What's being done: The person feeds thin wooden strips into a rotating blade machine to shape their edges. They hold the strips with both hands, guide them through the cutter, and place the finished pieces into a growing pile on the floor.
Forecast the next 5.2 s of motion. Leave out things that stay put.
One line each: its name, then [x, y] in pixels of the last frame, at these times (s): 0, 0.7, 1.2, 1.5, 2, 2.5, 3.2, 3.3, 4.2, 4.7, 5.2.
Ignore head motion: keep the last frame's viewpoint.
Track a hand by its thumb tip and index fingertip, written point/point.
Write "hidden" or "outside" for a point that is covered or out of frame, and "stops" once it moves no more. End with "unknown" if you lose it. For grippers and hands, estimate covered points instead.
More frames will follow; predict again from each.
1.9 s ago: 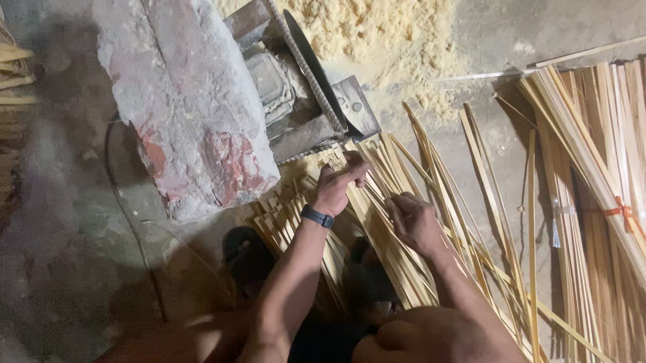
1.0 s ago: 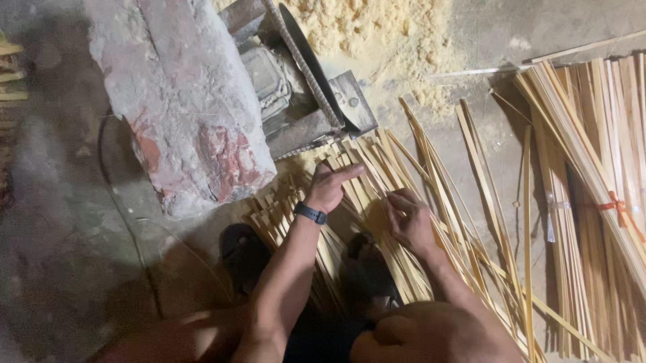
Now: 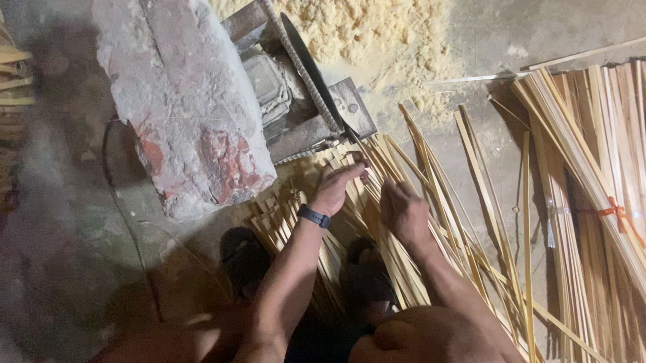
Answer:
single thin wooden strip: hidden hidden hidden hidden hidden [402, 204] [450, 194] stops
left hand: [361, 169]/[362, 172] [362, 171]/[356, 174] [345, 184]/[337, 162] [363, 175]/[360, 174] [361, 181]/[357, 172] [345, 182]/[340, 168] [354, 179]/[343, 176] [348, 181]/[339, 182] [353, 185]/[343, 181] [362, 172]/[363, 169] [345, 189]/[327, 169]
right hand: [384, 187]/[382, 177] [389, 204]/[387, 193] [363, 167]/[365, 169] [395, 201]/[403, 181] [385, 205]/[384, 198] [366, 157]/[364, 160] [374, 174]/[373, 173] [365, 167]/[368, 168] [376, 174]/[374, 173] [395, 196]/[395, 183] [363, 160]/[364, 157]

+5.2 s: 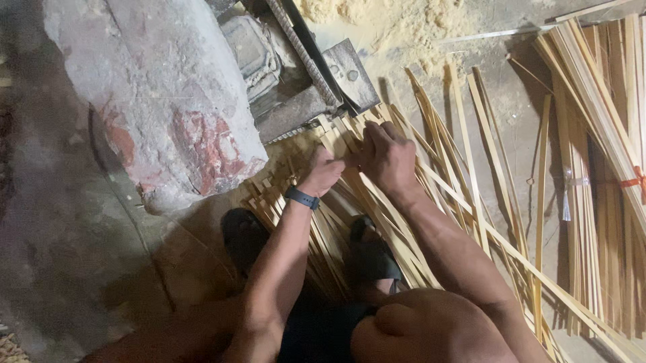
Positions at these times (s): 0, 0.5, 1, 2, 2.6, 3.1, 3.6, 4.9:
left hand: [346, 165]/[327, 144] [365, 144]/[366, 141] [359, 150]/[364, 156] [355, 168]/[362, 151] [359, 152]/[347, 156] [357, 150]/[358, 143] [352, 162]/[355, 152] [360, 151]/[359, 144]
right hand: [364, 135]/[365, 131] [388, 176]/[389, 164] [387, 164]/[385, 147] [415, 169]/[433, 153] [382, 157]/[381, 143] [402, 166]/[401, 155] [370, 149]/[368, 136] [410, 169]/[410, 151]

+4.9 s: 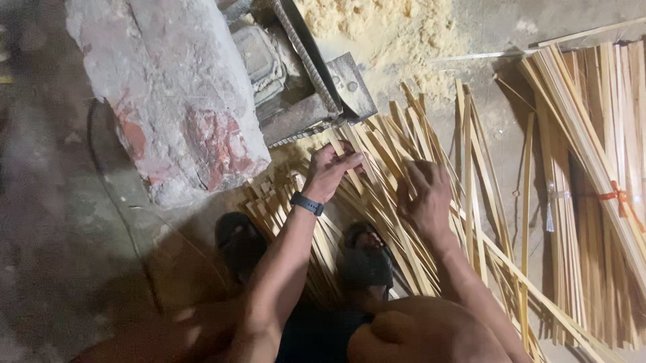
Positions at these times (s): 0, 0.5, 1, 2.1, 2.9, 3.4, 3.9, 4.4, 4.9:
bundle of thin wooden strips: [394, 232] [390, 226] [396, 218] hidden hidden hidden hidden hidden hidden
loose pile of long wooden strips: [462, 234] [462, 234] [462, 234] [462, 234] [472, 247] [507, 234] [495, 260] stops
stack of flat wooden strips: [303, 234] [303, 234] [303, 234] [303, 234] [303, 234] [303, 234] [303, 234] [306, 265] [308, 261]
thick bundle of pale wooden strips: hidden hidden hidden hidden hidden hidden hidden [323, 289] [356, 267]
left hand: [357, 159]/[356, 152] [358, 161]/[362, 149] [362, 162]/[368, 155] [357, 141]/[365, 145] [424, 201]/[402, 191] [467, 173]/[452, 150] [327, 210]/[326, 193] [298, 233]/[253, 218] [325, 236]/[299, 206]
right hand: [405, 176]/[406, 160] [371, 158]/[367, 142] [401, 188]/[405, 167] [362, 156]/[361, 144] [469, 204]/[482, 201] [481, 205]/[528, 174] [418, 259]/[421, 245] [336, 300]/[347, 280] [367, 244]/[383, 227]

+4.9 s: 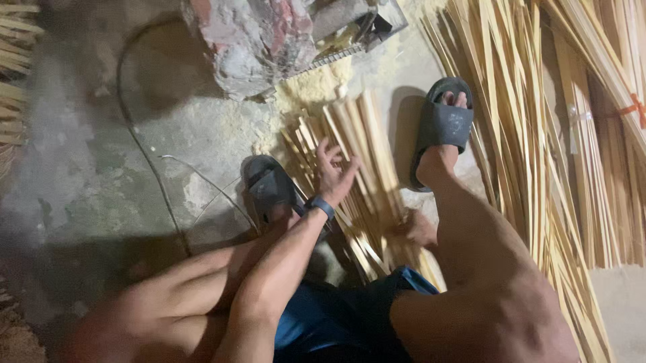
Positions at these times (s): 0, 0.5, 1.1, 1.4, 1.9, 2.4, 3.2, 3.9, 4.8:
stack of flat wooden strips: [338, 197] [345, 195] [340, 190] [344, 195] [336, 200] [326, 212] stops
thick bundle of pale wooden strips: [389, 192] [402, 194] [410, 196] [421, 209] [475, 205] [535, 214] [442, 196] [471, 233] [462, 164]
left hand: [357, 160]/[328, 139] [388, 187]/[390, 174] [374, 195]/[380, 186] [383, 232]/[391, 211] [350, 273]/[375, 233] [363, 246]/[373, 233] [412, 95]/[417, 80] [401, 119]/[403, 105] outside
right hand: [399, 167]/[414, 149] [418, 126]/[436, 108] [420, 125]/[442, 107] [423, 184]/[444, 167] [453, 206]/[469, 188] [509, 218]/[523, 210] [406, 201]/[437, 185] [481, 247]/[482, 237] [546, 318]/[552, 323]

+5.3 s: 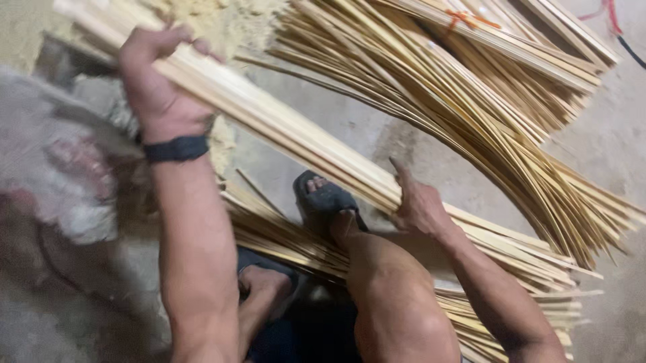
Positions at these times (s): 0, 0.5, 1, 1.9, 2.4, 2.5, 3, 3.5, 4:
thick bundle of pale wooden strips: [338, 166] [374, 200] [330, 185] [305, 172] [303, 168] [309, 171] [311, 175] [318, 178] [319, 178]
single thin wooden strip: hidden hidden [311, 151] [283, 129] [304, 109] stops
single thin wooden strip: hidden hidden hidden hidden hidden [315, 153] [299, 130] [304, 139] [292, 133]
left hand: [162, 37]/[165, 32] [258, 119]/[255, 102] [259, 136]/[261, 123] [204, 125]/[227, 121] [212, 136]/[240, 118] [248, 141]/[252, 120] [247, 136]/[256, 129] [258, 135]/[267, 128] [256, 131]/[266, 124]
right hand: [383, 224]/[388, 169] [406, 223]/[409, 204] [296, 148]/[295, 142] [231, 120]/[235, 116] [292, 150]/[292, 144] [292, 144]/[290, 139] [268, 118]/[260, 108] [275, 129]/[275, 133] [247, 116]/[248, 115]

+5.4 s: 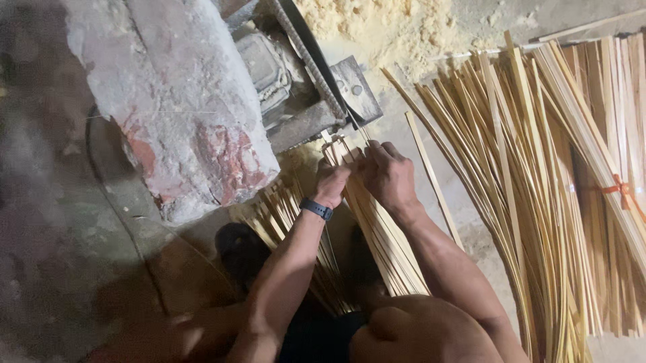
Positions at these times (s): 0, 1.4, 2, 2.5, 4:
thick bundle of pale wooden strips: [389, 244] [393, 250] [386, 246] [379, 257] [389, 252]
single thin wooden strip: hidden [413, 216] [415, 202] [393, 216] hidden
left hand: [358, 165]/[361, 154] [364, 170]/[361, 166] [340, 175]/[351, 163] [312, 196]/[319, 186] [342, 176]/[350, 167]
right hand: [369, 156]/[368, 149] [397, 203]/[401, 185] [388, 167]/[386, 159] [380, 160]/[374, 152] [404, 193]/[401, 182]

